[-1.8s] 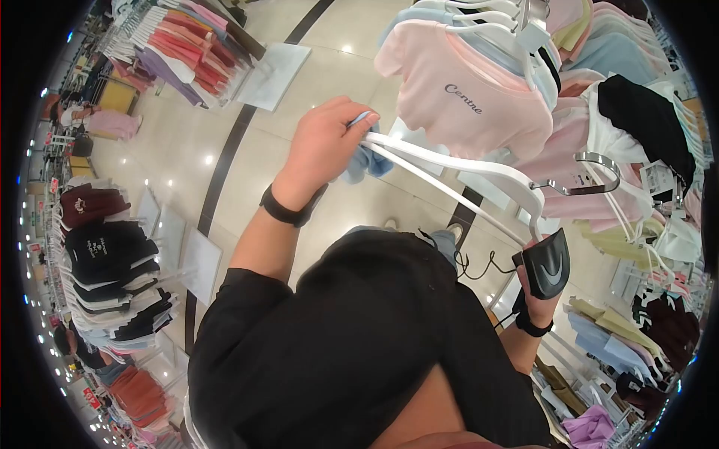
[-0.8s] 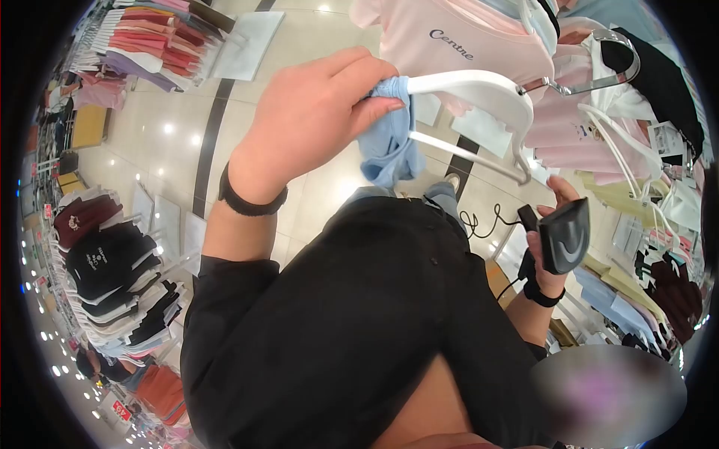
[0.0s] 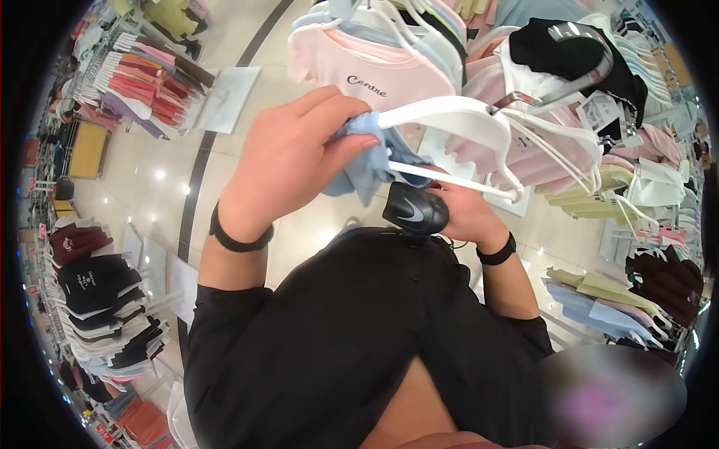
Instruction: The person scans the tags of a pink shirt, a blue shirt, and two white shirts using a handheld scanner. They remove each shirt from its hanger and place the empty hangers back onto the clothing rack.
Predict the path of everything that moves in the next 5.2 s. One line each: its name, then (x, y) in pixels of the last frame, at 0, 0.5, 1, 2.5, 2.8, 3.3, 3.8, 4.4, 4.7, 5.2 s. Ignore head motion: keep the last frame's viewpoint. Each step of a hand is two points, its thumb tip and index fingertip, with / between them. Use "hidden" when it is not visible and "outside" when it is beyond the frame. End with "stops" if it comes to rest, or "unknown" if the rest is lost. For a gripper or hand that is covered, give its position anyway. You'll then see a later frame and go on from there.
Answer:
black handheld barcode scanner: (416, 210) (487, 219) (502, 236) (472, 116) (467, 113) (474, 114) (482, 118) (449, 112) (446, 116) (471, 206)
light blue T-shirt: (371, 163) (377, 190) (383, 180) (367, 117) (363, 110) (379, 130) (378, 121) (370, 131) (367, 131) (355, 118)
white plastic hanger: (472, 118) (392, 142) (391, 130) (390, 38) (380, 39) (389, 43) (393, 47) (364, 61) (363, 60) (344, 61)
left hand: (364, 138)/(362, 115) (331, 164)/(337, 134) (343, 158)/(343, 136) (346, 228)/(341, 230) (342, 237)/(336, 236) (348, 234)/(338, 237) (349, 240)/(340, 238) (343, 240)/(343, 237) (338, 228)/(341, 234) (329, 239)/(336, 236)
right hand: (422, 221)/(415, 198) (491, 232)/(493, 208) (492, 237)/(495, 212) (449, 138)/(461, 98) (446, 134)/(458, 92) (454, 132)/(462, 95) (459, 141)/(471, 101) (440, 137)/(443, 95) (435, 138)/(442, 103) (451, 222)/(471, 187)

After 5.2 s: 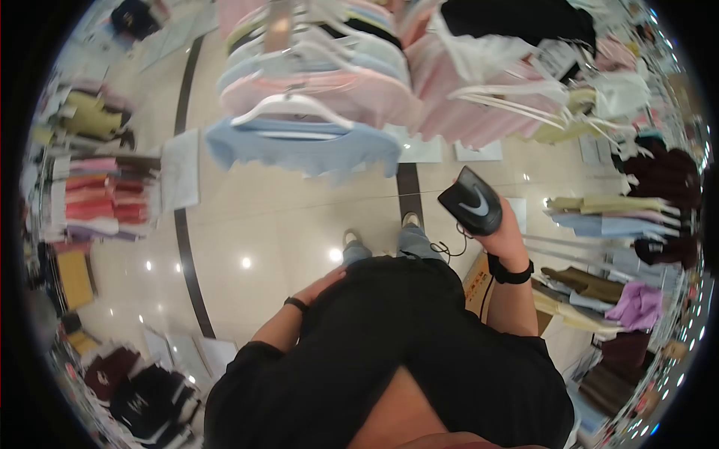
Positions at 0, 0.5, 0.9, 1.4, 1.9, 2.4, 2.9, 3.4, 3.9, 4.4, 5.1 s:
black handheld barcode scanner: (472, 203) (537, 226) (568, 249) (581, 261) (581, 261) (580, 252) (606, 192) (589, 172) (610, 175) (614, 186) (618, 191)
white plastic hanger: (517, 101) (517, 101) (517, 101) (517, 101) (527, 87) (531, 89) (557, 112) (554, 142) (565, 146) (575, 160) (582, 170)
black printed T-shirt: (517, 20) (517, 20) (517, 20) (517, 20) (517, 20) (517, 20) (517, 20) (517, 20) (517, 20) (526, 16) (673, 173)
left hand: (346, 275)/(349, 266) (385, 257)/(383, 252) (412, 237)/(399, 235) (512, 103)/(522, 80) (495, 102)/(509, 84) (500, 103)/(515, 86) (519, 101)/(536, 87) (533, 134)/(547, 120) (536, 10)/outside outside unknown
right hand: (460, 226)/(464, 185) (525, 242)/(530, 229) (558, 263)/(562, 246) (569, 269)/(576, 257) (570, 268)/(577, 260) (571, 262)/(575, 247) (593, 191)/(598, 174) (582, 172)/(584, 152) (601, 174)/(604, 161) (607, 186)/(609, 175) (611, 193)/(611, 182)

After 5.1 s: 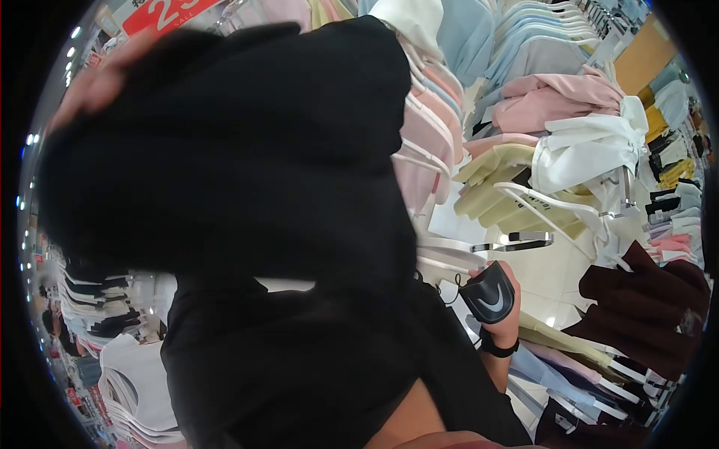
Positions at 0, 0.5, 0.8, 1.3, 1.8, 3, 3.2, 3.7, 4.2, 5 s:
black handheld barcode scanner: (489, 294) (465, 275) (452, 267) (399, 268) (360, 266) (463, 258) (461, 257) (445, 249) (448, 254) (394, 242)
white plastic hanger: (452, 248) (420, 238) (413, 222) (388, 211) (364, 209) (435, 208) (428, 208) (377, 178) (382, 197) (359, 191)
black printed T-shirt: (242, 152) (186, 207) (167, 232) (211, 224) (234, 217) (281, 210) (268, 206) (258, 199) (263, 195) (304, 212)
left hand: (91, 106)/(108, 46) (53, 239)/(50, 218) (85, 200)/(87, 186) (176, 208)/(175, 205) (205, 216)/(204, 211) (247, 199)/(242, 188) (245, 186)/(243, 177) (231, 179)/(231, 167) (239, 175)/(234, 159) (282, 202)/(267, 181)
right hand: (467, 291)/(477, 275) (442, 281)/(445, 261) (427, 274)/(436, 249) (376, 273)/(398, 240) (341, 272)/(361, 242) (433, 267)/(450, 231) (431, 267)/(452, 229) (418, 250)/(441, 220) (417, 253)/(428, 221) (369, 252)/(373, 225)

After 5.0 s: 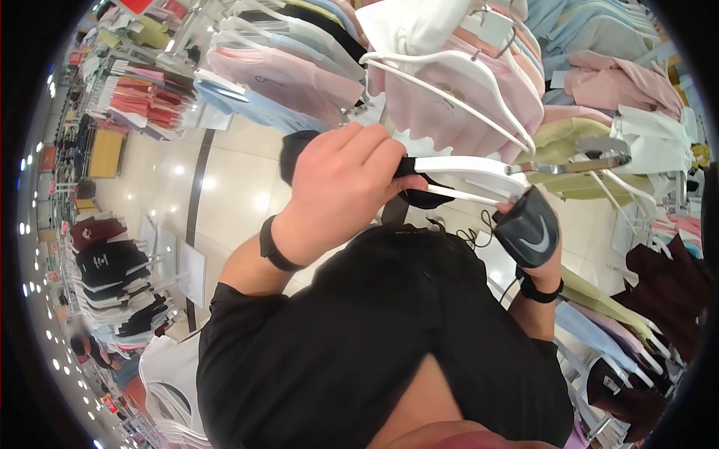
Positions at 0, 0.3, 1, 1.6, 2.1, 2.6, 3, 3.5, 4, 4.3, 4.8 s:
black handheld barcode scanner: (527, 229) (535, 240) (473, 245) (455, 241) (478, 249) (480, 260) (462, 246) (485, 234) (522, 229) (523, 231) (530, 239)
white plastic hanger: (489, 169) (448, 124) (434, 123) (352, 123) (292, 160) (279, 139) (388, 174) (400, 177) (466, 159) (472, 163) (477, 161)
black printed T-shirt: (410, 189) (387, 188) (374, 177) (356, 200) (348, 201) (344, 193) (380, 205) (414, 200) (422, 192) (433, 194) (443, 189)
left hand: (409, 186)/(394, 160) (387, 150)/(374, 139) (367, 150)/(357, 139) (312, 152)/(304, 143) (273, 162)/(255, 148) (258, 155)/(239, 129) (337, 178)/(331, 157) (358, 188)/(349, 163) (332, 169)/(330, 143) (358, 165)/(362, 147) (374, 154)/(375, 145)
right hand: (498, 239)/(503, 208) (510, 237)/(514, 209) (469, 260)/(465, 229) (463, 247)/(459, 223) (476, 253)/(479, 226) (475, 256)/(476, 232) (465, 249)/(468, 226) (478, 243)/(485, 217) (498, 232)/(508, 208) (502, 236)/(511, 214) (509, 242)/(522, 220)

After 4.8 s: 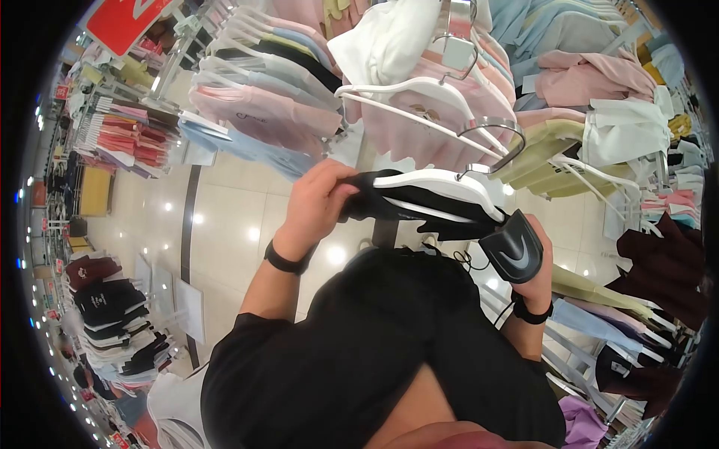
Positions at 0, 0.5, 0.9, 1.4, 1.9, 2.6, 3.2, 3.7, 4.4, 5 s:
black handheld barcode scanner: (512, 247) (542, 275) (551, 289) (550, 266) (555, 176) (508, 127) (549, 182) (489, 240) (520, 267) (535, 276)
white plastic hanger: (452, 183) (509, 199) (534, 214) (519, 196) (505, 97) (445, 65) stops
white plastic hanger: (436, 90) (436, 90) (461, 83) (477, 73) (167, 161) (264, 203) (319, 166) (441, 182) (479, 198) (502, 209)
black printed T-shirt: (425, 211) (457, 213) (482, 225) (471, 218) (448, 156) (424, 129) stops
white T-shirt: (384, 45) (384, 45) (384, 45) (384, 45) (384, 45) (384, 45) (384, 45) (384, 45) (415, 10) outside
left hand: (355, 186)/(356, 177) (380, 124)/(376, 80) (404, 91)/(404, 84) (389, 92)/(393, 79) (187, 220)/(195, 208) (253, 253)/(254, 242) (290, 213)/(293, 203) (383, 198)/(388, 188) (384, 36)/(357, 19) outside
right hand: (492, 253)/(503, 230) (531, 267)/(542, 257) (538, 285)/(554, 273) (535, 266)/(549, 252) (535, 189)/(551, 164) (493, 147)/(502, 125) (524, 198)/(537, 170) (483, 254)/(483, 228) (509, 277)/(519, 255) (521, 286)/(532, 267)

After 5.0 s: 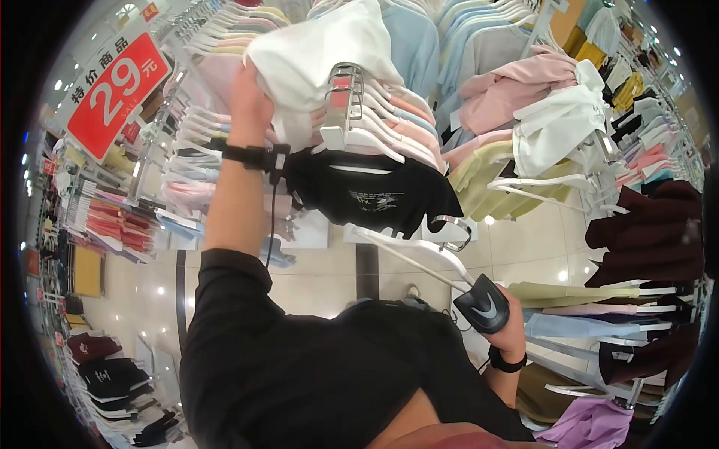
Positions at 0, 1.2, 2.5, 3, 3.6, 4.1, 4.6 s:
black handheld barcode scanner: (483, 304) (498, 311) (416, 315) (353, 333) (333, 336) (326, 353) (347, 351)
white plastic hanger: (433, 251) (453, 254) (357, 248) (305, 253) (272, 238) (265, 249) (290, 233)
white T-shirt: (315, 56) (348, 32) (207, 315) (230, 331) (266, 355) (281, 344) (269, 339)
left hand: (250, 57)/(261, 49) outside (221, 306)/(220, 292) (250, 327)/(257, 307) (280, 344)/(277, 345) (290, 332)/(292, 325) (258, 319)/(260, 313)
right hand: (471, 316)/(477, 296) (485, 320)/(493, 302) (396, 331)/(408, 299) (341, 341)/(344, 318) (312, 352)/(310, 328) (309, 361)/(310, 328) (326, 361)/(319, 326)

